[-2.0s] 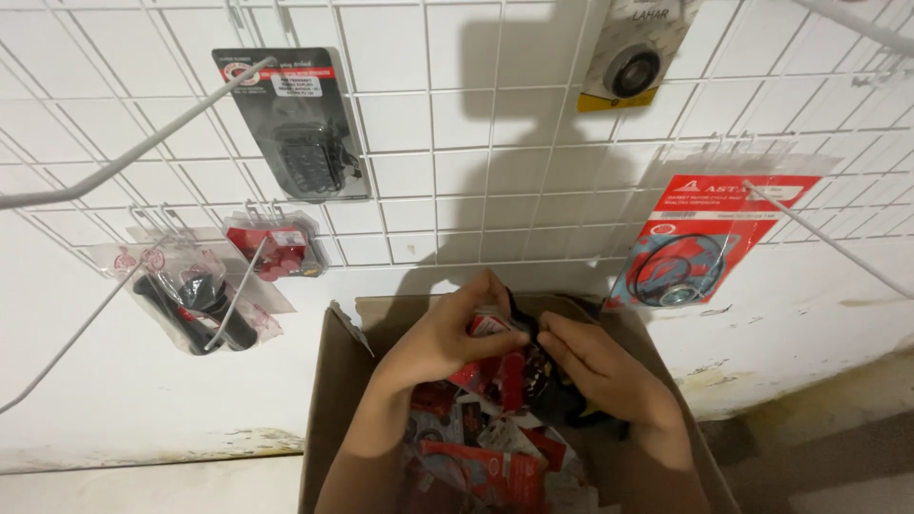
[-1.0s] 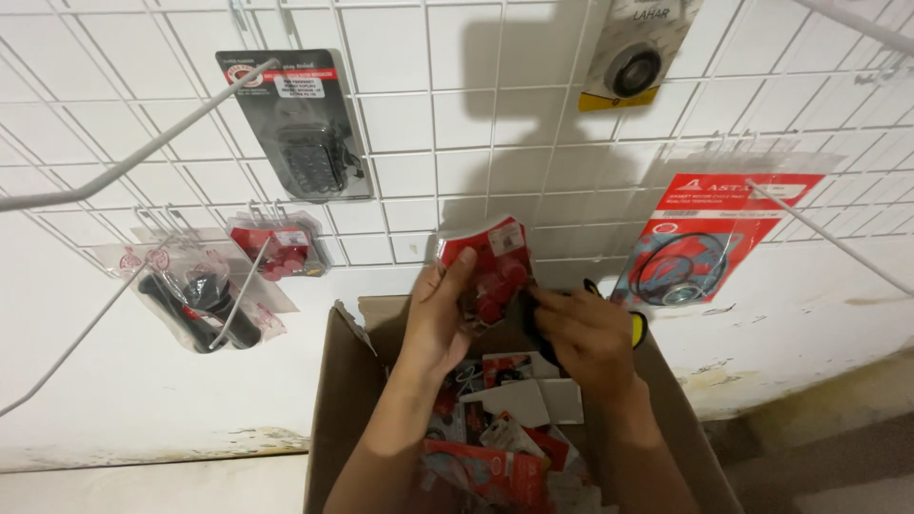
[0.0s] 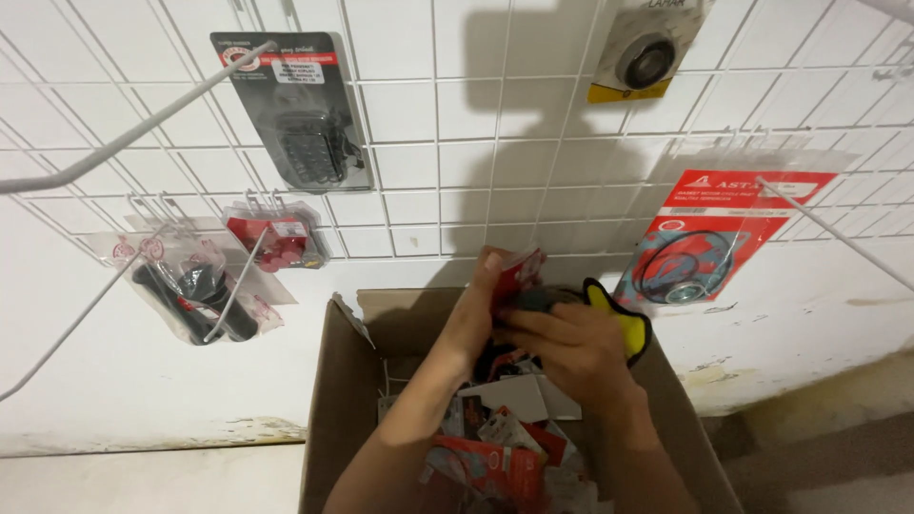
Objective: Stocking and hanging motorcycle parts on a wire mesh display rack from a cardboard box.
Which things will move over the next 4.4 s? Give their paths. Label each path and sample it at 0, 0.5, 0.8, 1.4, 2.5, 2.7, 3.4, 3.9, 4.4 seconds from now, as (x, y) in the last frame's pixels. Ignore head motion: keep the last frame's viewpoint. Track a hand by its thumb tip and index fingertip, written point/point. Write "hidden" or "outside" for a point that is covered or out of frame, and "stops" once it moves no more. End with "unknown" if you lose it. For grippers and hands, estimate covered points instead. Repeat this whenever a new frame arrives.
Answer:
red blister pack of rollers: (514, 283) (511, 289) (523, 293) (515, 314) (524, 318) (516, 323) (522, 295) (485, 274) (491, 278)
dark gray and yellow cloth: (574, 311) (569, 317) (562, 314) (563, 317) (561, 320) (545, 322) (572, 323) (567, 333) (567, 324)
left hand: (491, 257)/(524, 266) (490, 262)/(526, 273) (498, 263)/(539, 281) (492, 265)/(536, 283) (521, 284)/(520, 264) (504, 277)/(515, 261) (505, 264)/(528, 275) (430, 239)/(513, 229) (425, 247)/(512, 233)
right hand: (543, 336)/(511, 327) (525, 361)/(494, 348) (562, 309)/(545, 294) (554, 318)/(538, 305) (581, 299)/(570, 282) (558, 309)/(543, 298) (524, 356)/(511, 354) (541, 321)/(528, 310) (522, 359)/(506, 351)

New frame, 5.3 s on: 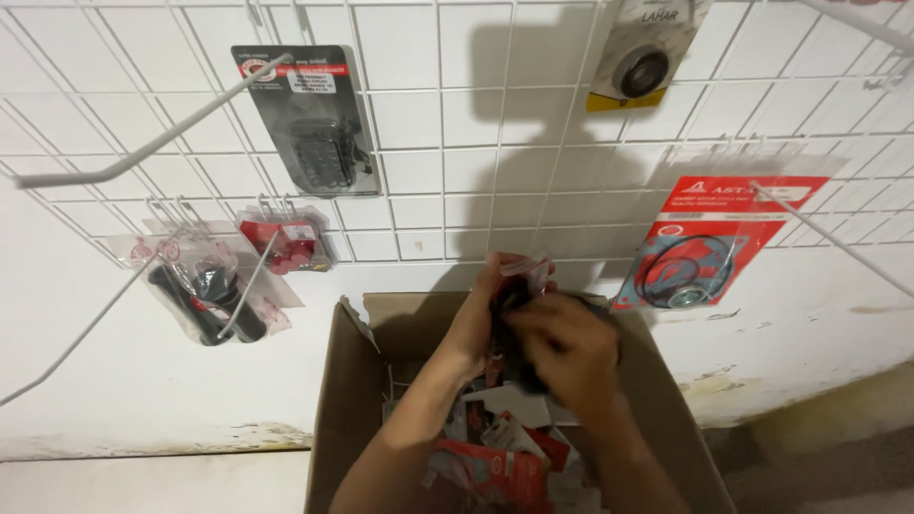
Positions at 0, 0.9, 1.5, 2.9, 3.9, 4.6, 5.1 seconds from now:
red blister pack of rollers: (523, 286) (482, 283) (493, 287) (247, 335) (275, 249) (283, 249) (283, 249)
dark gray and yellow cloth: (531, 331) (544, 368) (469, 425) stops
left hand: (490, 257)/(541, 268) (486, 266)/(487, 256) (501, 278)/(487, 246) (201, 321)/(206, 328) (233, 245)/(217, 232) (263, 318)/(246, 309) (461, 382)/(450, 353)
right hand: (521, 335)/(511, 318) (533, 334)/(532, 319) (524, 290)/(521, 259) (277, 323)/(272, 304) (309, 248)/(313, 232) (378, 307)/(373, 288) (464, 453)/(452, 398)

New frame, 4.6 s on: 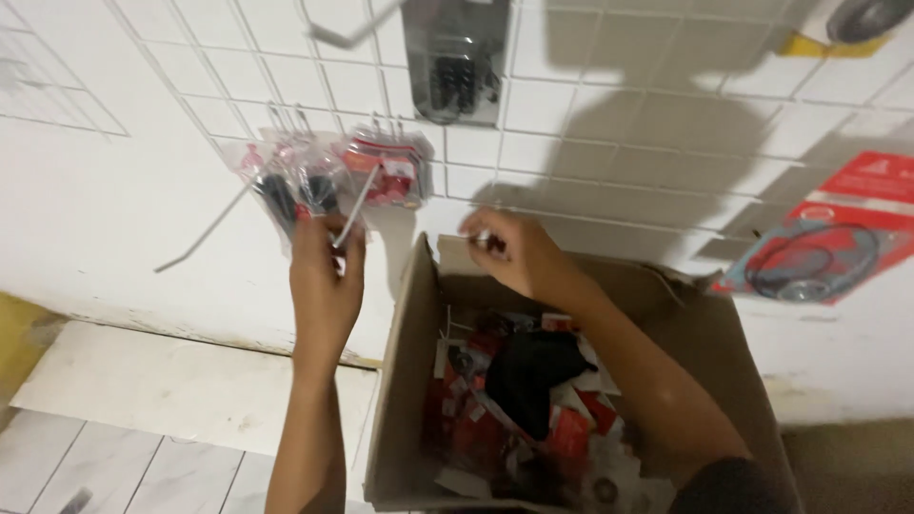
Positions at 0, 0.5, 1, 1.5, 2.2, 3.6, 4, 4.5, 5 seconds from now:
dark gray and yellow cloth: (533, 374) (529, 378) (556, 331) (613, 303) (679, 222) (715, 237) (713, 236) (677, 258) (679, 252)
red blister pack of rollers: hidden hidden hidden (547, 281) (603, 232) (628, 257) (624, 264) (618, 279) (613, 271)
left hand: (363, 231)/(348, 219) (536, 332)/(528, 302) (525, 327)/(523, 318) (581, 263)/(589, 242) (590, 194)/(626, 202) (611, 202)/(671, 207) (602, 216)/(651, 243) (629, 226)/(665, 231) (607, 213)/(662, 220)
right hand: (471, 241)/(469, 220) (517, 399)/(511, 345) (564, 330)/(550, 305) (603, 308)/(597, 242) (687, 247)/(715, 209) (673, 280)/(679, 244) (700, 268)/(703, 230) (681, 273)/(687, 238) (659, 287)/(670, 248)

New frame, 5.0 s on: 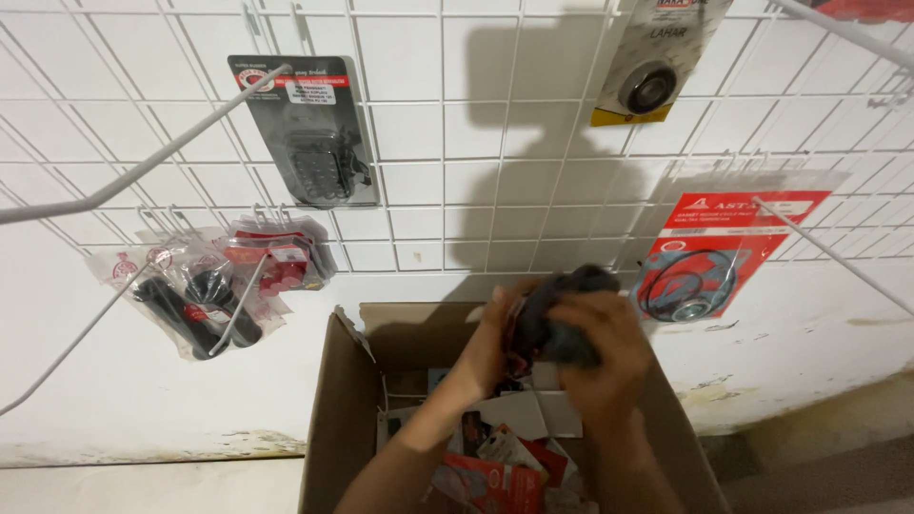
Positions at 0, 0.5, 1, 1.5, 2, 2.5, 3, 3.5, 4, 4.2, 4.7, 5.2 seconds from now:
dark gray and yellow cloth: (558, 318) (581, 304) (547, 320) (535, 334) (564, 298) (534, 312) (537, 324) (551, 320) (544, 326) (543, 314) (555, 320) (556, 327)
red blister pack of rollers: (516, 337) (527, 335) (511, 326) (509, 310) (509, 314) (477, 293) (476, 295) (482, 295) (505, 306) (503, 308) (518, 320) (512, 315)
left hand: (497, 285)/(550, 282) (510, 291)/(550, 316) (504, 278)/(556, 279) (489, 281)/(534, 303) (489, 277)/(537, 290) (429, 254)/(500, 246) (428, 265)/(488, 238) (432, 279)/(481, 237) (484, 279)/(526, 264) (481, 276)/(538, 270) (494, 284)/(545, 288) (474, 279)/(526, 261)
right hand: (552, 351)/(549, 316) (583, 320)/(579, 287) (559, 341)/(550, 308) (528, 389)/(506, 364) (555, 353)/(538, 317) (530, 369)/(512, 347) (550, 350)/(531, 318) (551, 350)/(543, 318) (526, 368)/(516, 337) (536, 361)/(519, 338) (556, 349)/(539, 315) (563, 339)/(558, 307)

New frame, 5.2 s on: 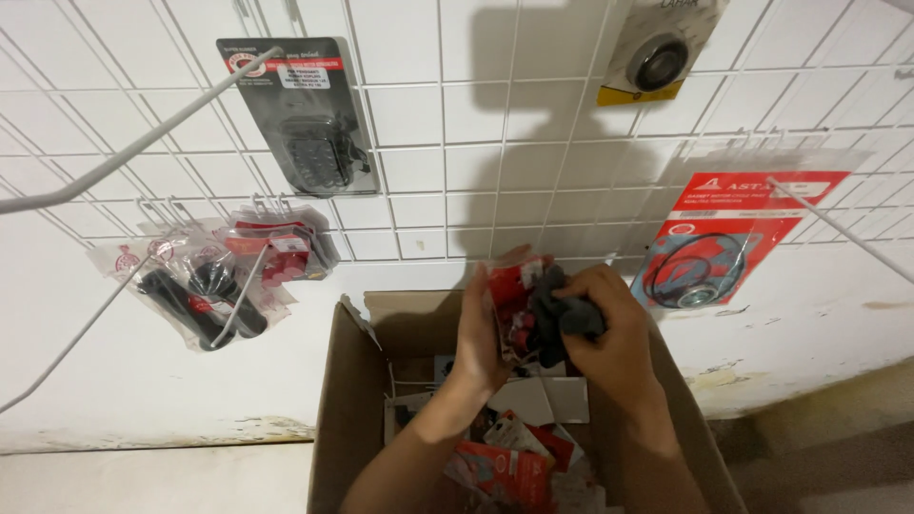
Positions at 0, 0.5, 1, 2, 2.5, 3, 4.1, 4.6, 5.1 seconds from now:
dark gray and yellow cloth: (561, 314) (564, 309) (565, 318) (577, 295) (566, 285) (526, 301) (568, 285) (587, 302) (562, 321)
red blister pack of rollers: (517, 303) (506, 297) (523, 300) (534, 329) (530, 319) (515, 332) (524, 322) (520, 313) (490, 297)
left hand: (477, 266)/(531, 247) (461, 275)/(507, 241) (496, 283)/(526, 243) (527, 283)/(555, 272) (511, 275)/(547, 305) (491, 273)/(543, 269) (505, 277)/(540, 286) (519, 295)/(526, 310) (486, 286)/(496, 289)
right hand: (569, 326)/(563, 294) (568, 334)/(562, 308) (567, 330)/(562, 297) (582, 316)/(578, 279) (569, 304)/(570, 256) (554, 321)/(538, 272) (572, 307)/(573, 252) (600, 296)/(604, 261) (541, 332)/(546, 288)

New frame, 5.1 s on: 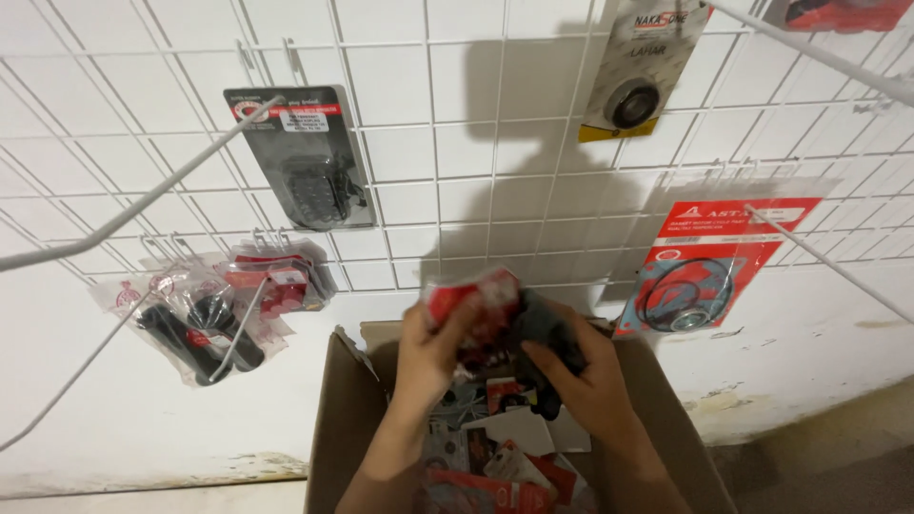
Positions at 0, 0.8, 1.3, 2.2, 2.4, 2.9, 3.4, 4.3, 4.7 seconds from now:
dark gray and yellow cloth: (548, 340) (545, 354) (551, 350) (566, 348) (573, 340) (553, 329) (577, 326) (555, 345) (536, 329)
red blister pack of rollers: (478, 317) (470, 311) (486, 317) (496, 329) (503, 330) (495, 296) (528, 299) (519, 301) (507, 336)
left hand: (474, 306)/(485, 309) (463, 294)/(476, 299) (480, 309)/(486, 307) (487, 299)/(490, 309) (491, 303)/(494, 308) (466, 293)/(476, 282) (507, 306)/(495, 279) (484, 292)/(503, 281) (506, 306)/(514, 307)
right hand: (528, 350)/(532, 308) (527, 365)/(526, 332) (543, 346)/(547, 319) (558, 334)/(555, 313) (570, 322)/(568, 307) (530, 324)/(535, 304) (556, 322)/(563, 303) (554, 346)/(570, 301) (535, 337)/(542, 299)

